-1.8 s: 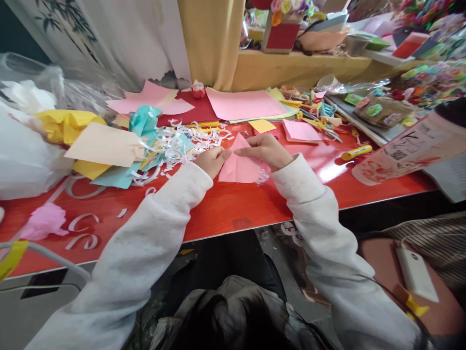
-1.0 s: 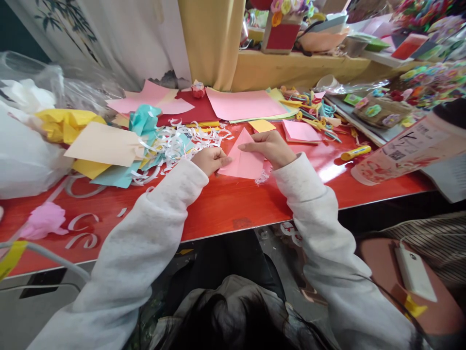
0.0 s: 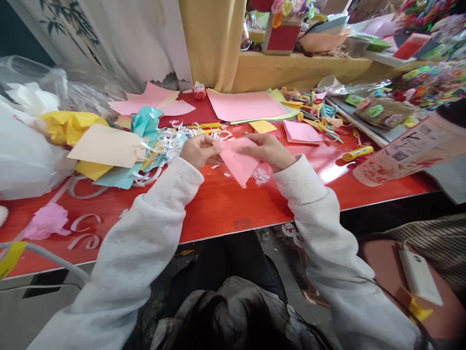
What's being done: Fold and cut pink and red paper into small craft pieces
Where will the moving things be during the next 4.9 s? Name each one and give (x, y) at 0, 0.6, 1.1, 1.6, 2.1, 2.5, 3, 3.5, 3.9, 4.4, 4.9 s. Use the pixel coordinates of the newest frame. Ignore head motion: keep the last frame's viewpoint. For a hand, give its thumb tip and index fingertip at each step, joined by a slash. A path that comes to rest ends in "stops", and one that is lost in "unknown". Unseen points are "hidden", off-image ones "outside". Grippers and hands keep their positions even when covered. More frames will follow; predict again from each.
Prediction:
folded pink paper: (239, 159) (240, 133) (242, 139) (250, 135) (251, 135) (256, 132) (259, 132) (248, 164) (234, 180) stops
left hand: (224, 148)/(218, 146) (221, 143)/(215, 143) (220, 144)/(226, 144) (229, 138)/(229, 153) (234, 141)/(228, 155) (234, 148)/(229, 154) (231, 148)/(229, 142) (220, 148)/(226, 143) (223, 154)/(225, 150) (223, 154)/(225, 153) (224, 152)/(225, 155)
right hand: (238, 145)/(238, 146) (229, 145)/(228, 154) (228, 144)/(225, 152) (234, 140)/(233, 149) (232, 140)/(233, 152) (236, 138)/(236, 149) (239, 132)/(238, 145) (249, 132)/(239, 141) (225, 172)/(231, 175) (225, 158)/(224, 173) (221, 160)/(230, 173)

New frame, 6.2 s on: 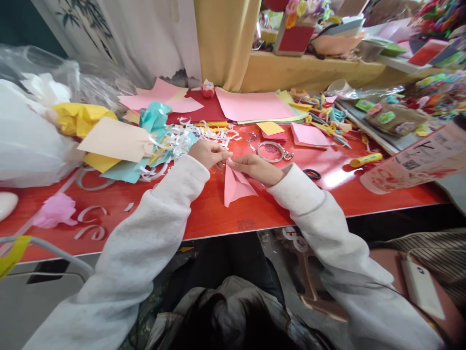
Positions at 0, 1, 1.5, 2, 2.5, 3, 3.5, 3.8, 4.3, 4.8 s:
folded pink paper: (235, 183) (231, 180) (233, 179) (230, 180) (226, 175) (219, 167) (233, 161) (233, 163) (234, 178) (231, 174)
left hand: (234, 152)/(229, 158) (232, 153)/(228, 156) (236, 150)/(229, 155) (236, 157)/(227, 159) (229, 150)/(221, 153) (221, 144)/(215, 147) (236, 161)/(234, 160) (235, 167)/(233, 165) (232, 153)/(228, 156) (225, 144)/(223, 152)
right hand: (227, 162)/(241, 173) (227, 165)/(238, 174) (228, 166)/(246, 170) (225, 169)/(247, 169) (227, 173)/(244, 173) (234, 167)/(244, 168) (234, 154)/(239, 158) (231, 159)/(244, 164) (227, 169)/(246, 170) (228, 172)/(246, 173)

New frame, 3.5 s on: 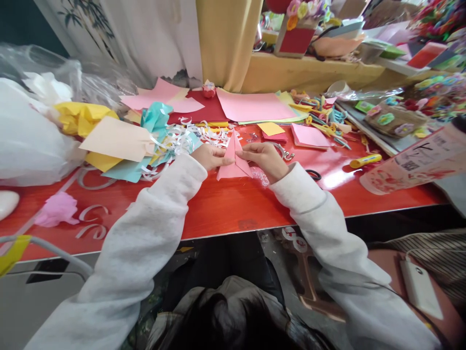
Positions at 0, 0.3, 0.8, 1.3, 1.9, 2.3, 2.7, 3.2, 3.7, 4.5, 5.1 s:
folded pink paper: (234, 161) (234, 163) (235, 178) (232, 174) (239, 155) (235, 148) (234, 147) (235, 153) (241, 149) (241, 153) (240, 154)
left hand: (237, 161)/(235, 160) (236, 167)/(234, 165) (234, 153)/(229, 156) (227, 144)/(224, 152) (227, 168)/(235, 166) (234, 162)/(229, 164) (232, 158)/(225, 156) (233, 160)/(225, 158) (236, 162)/(227, 154) (237, 168)/(231, 170) (234, 158)/(225, 164)
right hand: (235, 153)/(240, 158) (232, 158)/(245, 163) (229, 169)/(247, 170) (229, 171)/(248, 173) (236, 152)/(235, 153) (232, 164)/(233, 155) (231, 169)/(233, 157) (231, 153)/(240, 162) (236, 149)/(246, 156) (235, 152)/(241, 158) (233, 153)/(243, 162)

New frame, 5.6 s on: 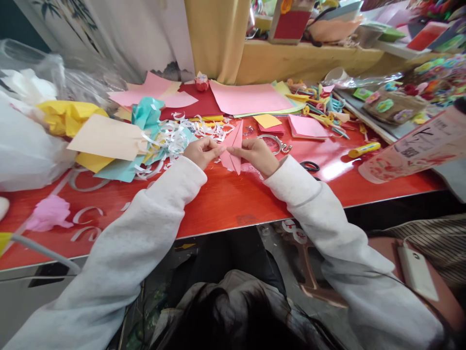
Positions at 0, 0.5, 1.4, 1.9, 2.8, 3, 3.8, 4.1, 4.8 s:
folded pink paper: (234, 149) (235, 148) (218, 135) (218, 136) (222, 136) (223, 136) (227, 137) (227, 136) (221, 139)
left hand: (226, 148)/(217, 154) (231, 151)/(222, 153) (221, 142)/(216, 141) (228, 146)/(225, 138) (221, 146)/(216, 150) (222, 144)/(215, 149) (227, 138)/(223, 148) (232, 147)/(226, 144) (225, 141)/(221, 146)
right hand: (227, 149)/(243, 157) (227, 150)/(241, 156) (235, 149)/(227, 148) (228, 154)/(223, 149) (229, 149)/(227, 154) (228, 145)/(226, 142) (232, 139)/(234, 141) (230, 137)/(234, 135) (222, 148)/(232, 155)

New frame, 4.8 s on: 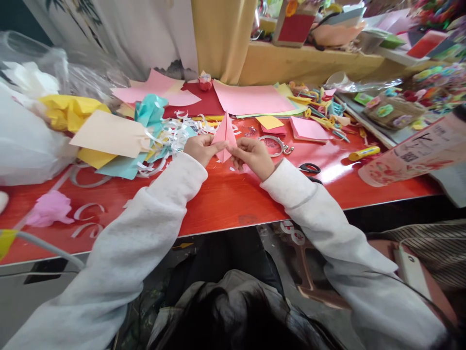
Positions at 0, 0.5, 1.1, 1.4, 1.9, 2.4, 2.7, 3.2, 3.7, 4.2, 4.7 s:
folded pink paper: (225, 138) (224, 137) (222, 138) (222, 138) (219, 138) (220, 138) (220, 140) (224, 151) (231, 151) (234, 149) (236, 153)
left hand: (229, 140)/(225, 145) (229, 137)/(226, 145) (226, 141)/(222, 151) (227, 140)/(224, 147) (224, 138)/(221, 147) (227, 139)/(224, 144) (229, 141)/(225, 144) (229, 146)/(224, 141) (228, 149)/(227, 143) (229, 147)/(231, 141) (226, 150)/(230, 144)
right hand: (227, 147)/(235, 154) (227, 147)/(236, 155) (223, 154)/(234, 161) (231, 145)/(236, 157) (224, 154)/(232, 161) (225, 150)/(232, 159) (231, 144)/(234, 156) (224, 160)/(229, 163) (234, 148)/(232, 142) (238, 147)/(233, 137) (236, 151)/(229, 140)

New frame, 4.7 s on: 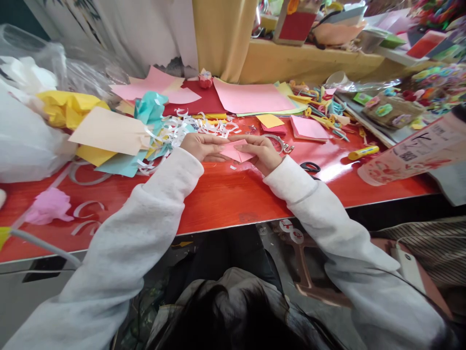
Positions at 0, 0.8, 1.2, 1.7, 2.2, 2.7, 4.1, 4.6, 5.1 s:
folded pink paper: (237, 151) (235, 156) (234, 158) (234, 159) (234, 160) (236, 159) (228, 166) (226, 156) (230, 149)
left hand: (226, 148)/(230, 142) (227, 147)/(227, 149) (229, 150)/(229, 149) (226, 149)/(225, 151) (230, 145)/(222, 154) (230, 146)/(224, 152) (224, 157)/(225, 157) (221, 140)/(217, 128) (229, 153)/(230, 142)
right hand: (237, 149)/(229, 138) (237, 150)/(233, 150) (230, 151)/(229, 155) (230, 152)/(232, 159) (230, 153)/(228, 154) (229, 152)/(231, 157) (228, 163)/(230, 167) (229, 154)/(229, 154) (228, 152)/(228, 147)

